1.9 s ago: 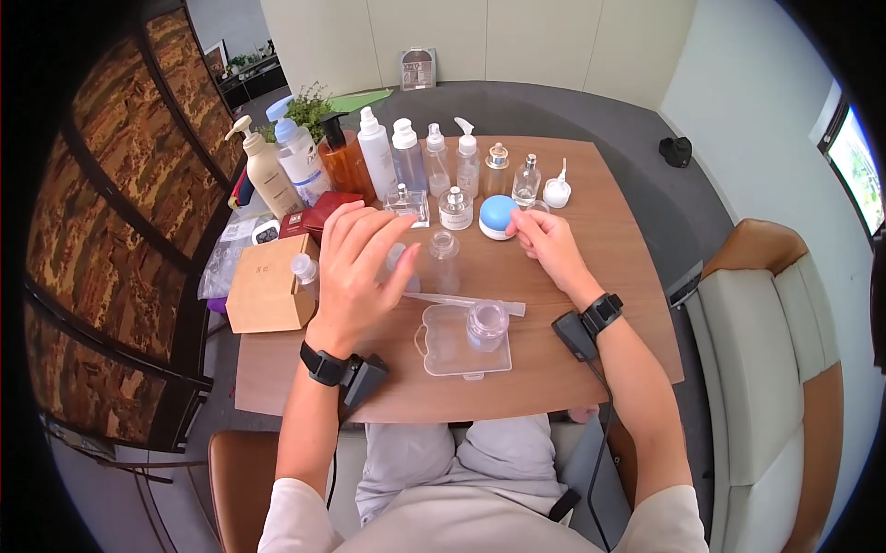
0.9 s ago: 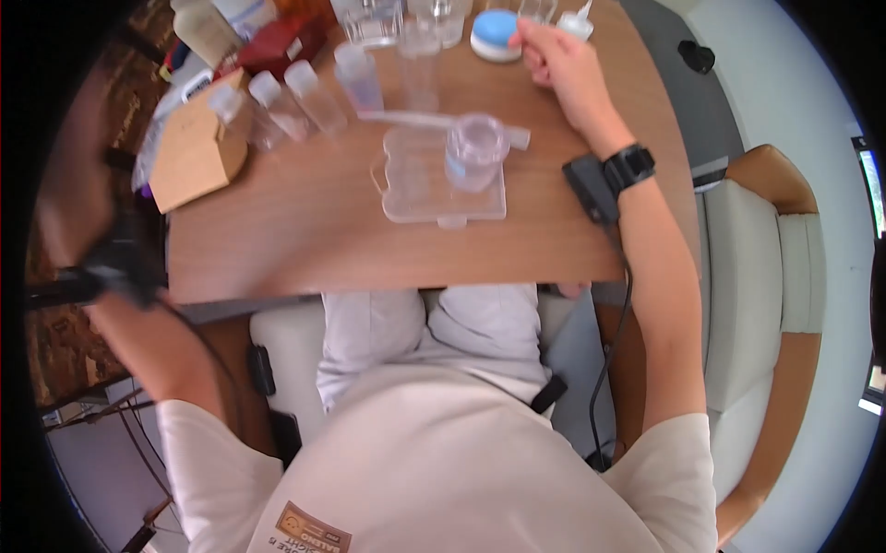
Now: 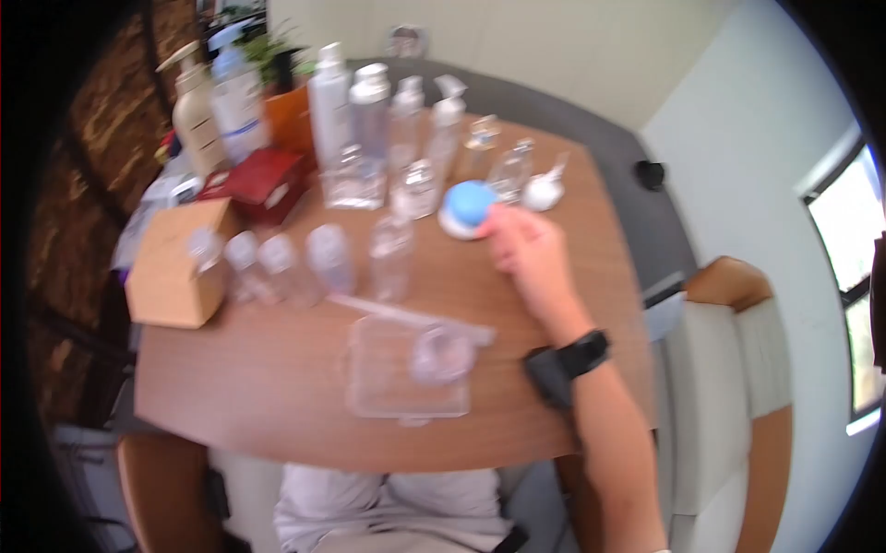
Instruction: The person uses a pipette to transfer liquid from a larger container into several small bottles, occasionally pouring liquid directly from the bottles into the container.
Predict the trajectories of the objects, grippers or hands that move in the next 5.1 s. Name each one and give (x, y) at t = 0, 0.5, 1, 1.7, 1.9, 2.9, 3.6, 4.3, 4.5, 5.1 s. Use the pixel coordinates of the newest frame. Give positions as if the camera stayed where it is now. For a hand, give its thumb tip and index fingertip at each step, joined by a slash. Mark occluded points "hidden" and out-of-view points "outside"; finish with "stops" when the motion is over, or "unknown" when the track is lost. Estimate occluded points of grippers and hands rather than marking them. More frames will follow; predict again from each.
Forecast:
clear uncapped plastic bottle: (392, 257) (392, 257) (392, 257) (392, 257) (392, 257) (406, 307) (409, 299) (388, 298) (379, 294) (366, 302)
clear plastic pipette: (413, 319) (413, 319) (413, 319) (413, 319) (413, 319) hidden hidden (477, 247) (515, 237) (574, 237)
left hand: (284, 230)/(289, 213) (283, 196)/(282, 191) unknown
right hand: (495, 209)/(482, 236) (496, 211)/(483, 240) (493, 207)/(481, 235) (429, 246)/(429, 201) (382, 279)/(385, 212) (398, 343)/(395, 224) (482, 337)/(482, 305) (531, 219)/(519, 216) (565, 184)/(550, 182) (636, 182)/(590, 167)

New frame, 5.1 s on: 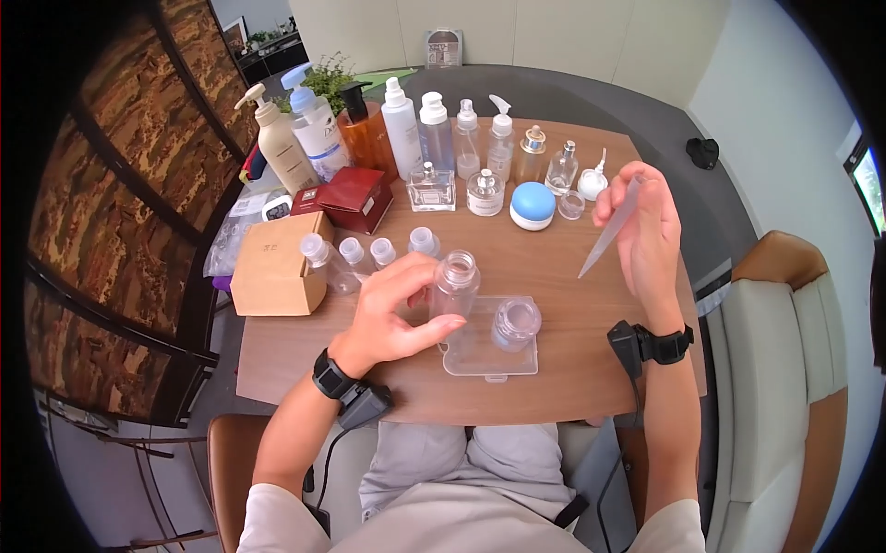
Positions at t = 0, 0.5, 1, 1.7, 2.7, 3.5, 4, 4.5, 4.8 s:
clear uncapped plastic bottle: (453, 290) (465, 297) (473, 302) (468, 300) (461, 285) (470, 288) stops
clear plastic pipette: (612, 228) (625, 246) (557, 280) (500, 312) (528, 297) (533, 300) (538, 297) (540, 293) (541, 287)
right hand: (653, 182)/(619, 172) (723, 192)/(674, 189) (612, 231)/(551, 265) (567, 247)/(510, 268) (548, 261)/(521, 290) (549, 251)/(547, 303) (551, 258)/(558, 300) (557, 253)/(562, 293) (559, 245)/(563, 287)

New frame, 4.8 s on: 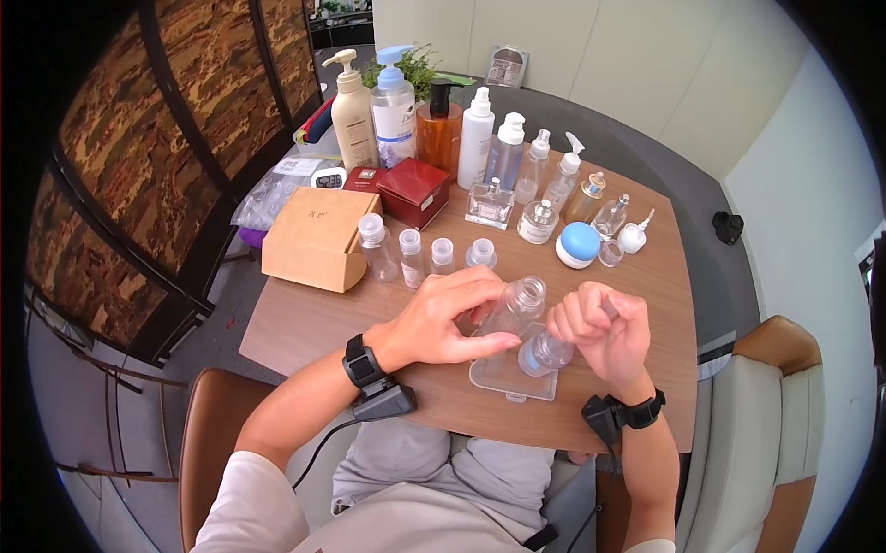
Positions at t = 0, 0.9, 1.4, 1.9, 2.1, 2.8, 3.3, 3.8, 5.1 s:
clear plastic pipette: (583, 322) (583, 322) (583, 322) (583, 324) (583, 324) (584, 324) (584, 323) (583, 323) (601, 314)
right hand: (617, 290)/(608, 327) (620, 290)/(609, 327) (620, 293)/(609, 327) (619, 292)/(608, 328) (620, 292)/(608, 328) (619, 291)/(609, 328) (619, 291)/(609, 328) (622, 292)/(610, 328) (665, 269)/(664, 294)

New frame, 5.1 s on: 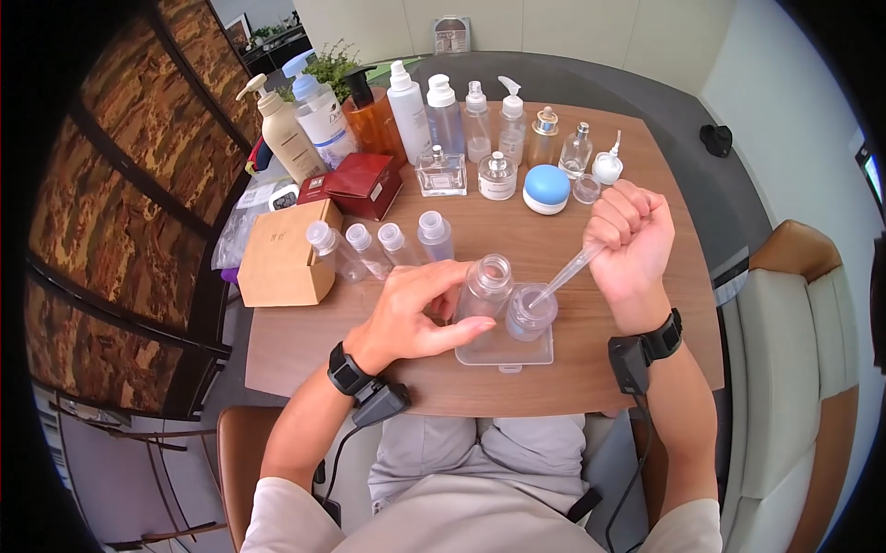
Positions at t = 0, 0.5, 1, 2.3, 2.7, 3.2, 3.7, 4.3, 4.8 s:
clear plastic pipette: (584, 257) (587, 258) hidden (569, 215) (525, 246) (500, 262) (492, 269) stops

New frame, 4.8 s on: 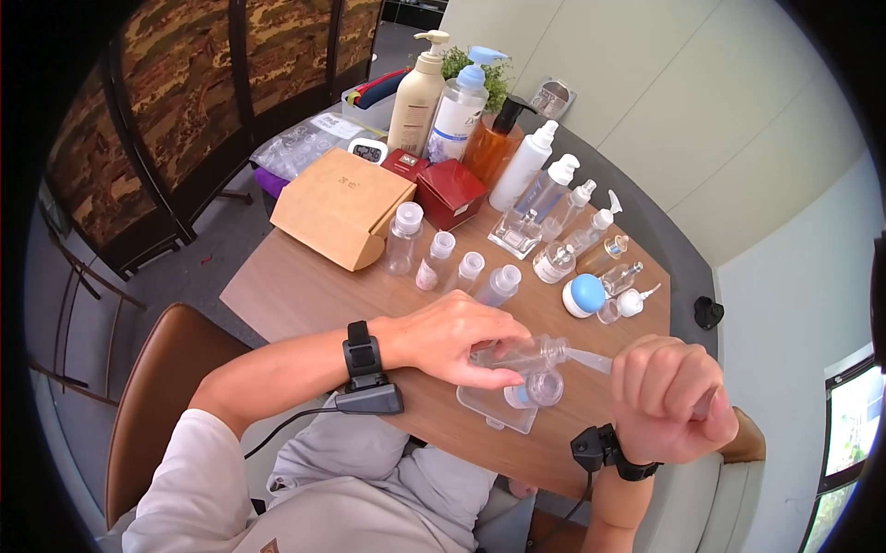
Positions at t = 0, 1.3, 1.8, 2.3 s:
clear plastic pipette: (609, 366) (589, 386) (580, 383) (577, 381)
right hand: (728, 390)/(670, 418) (683, 379)/(633, 401) (671, 373)/(621, 399) (651, 364)/(608, 393)

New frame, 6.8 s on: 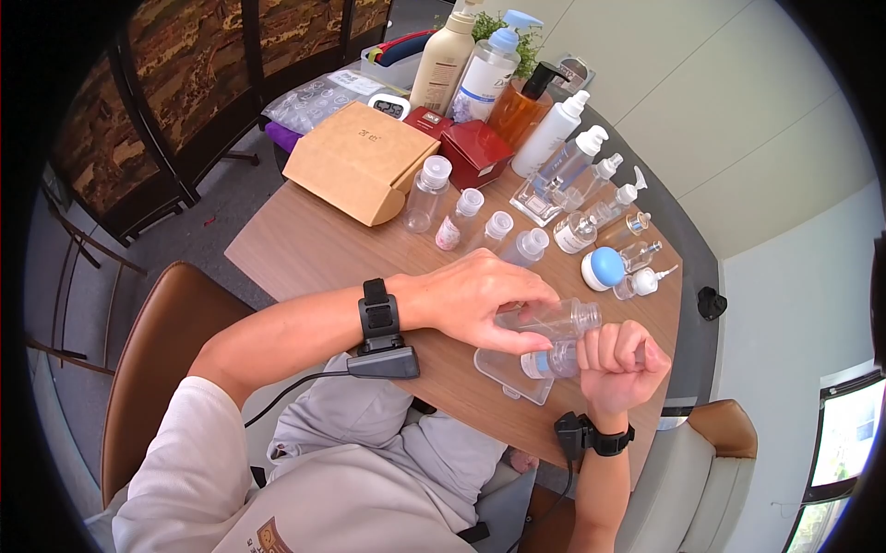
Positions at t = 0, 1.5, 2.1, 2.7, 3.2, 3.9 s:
clear plastic pipette: (598, 357) (598, 356) (630, 352) (619, 342) (622, 340) hidden
right hand: (656, 340)/(628, 367) (658, 341)/(629, 370) (712, 334)/(693, 360) (691, 322)/(680, 344) (689, 322)/(677, 343) unknown

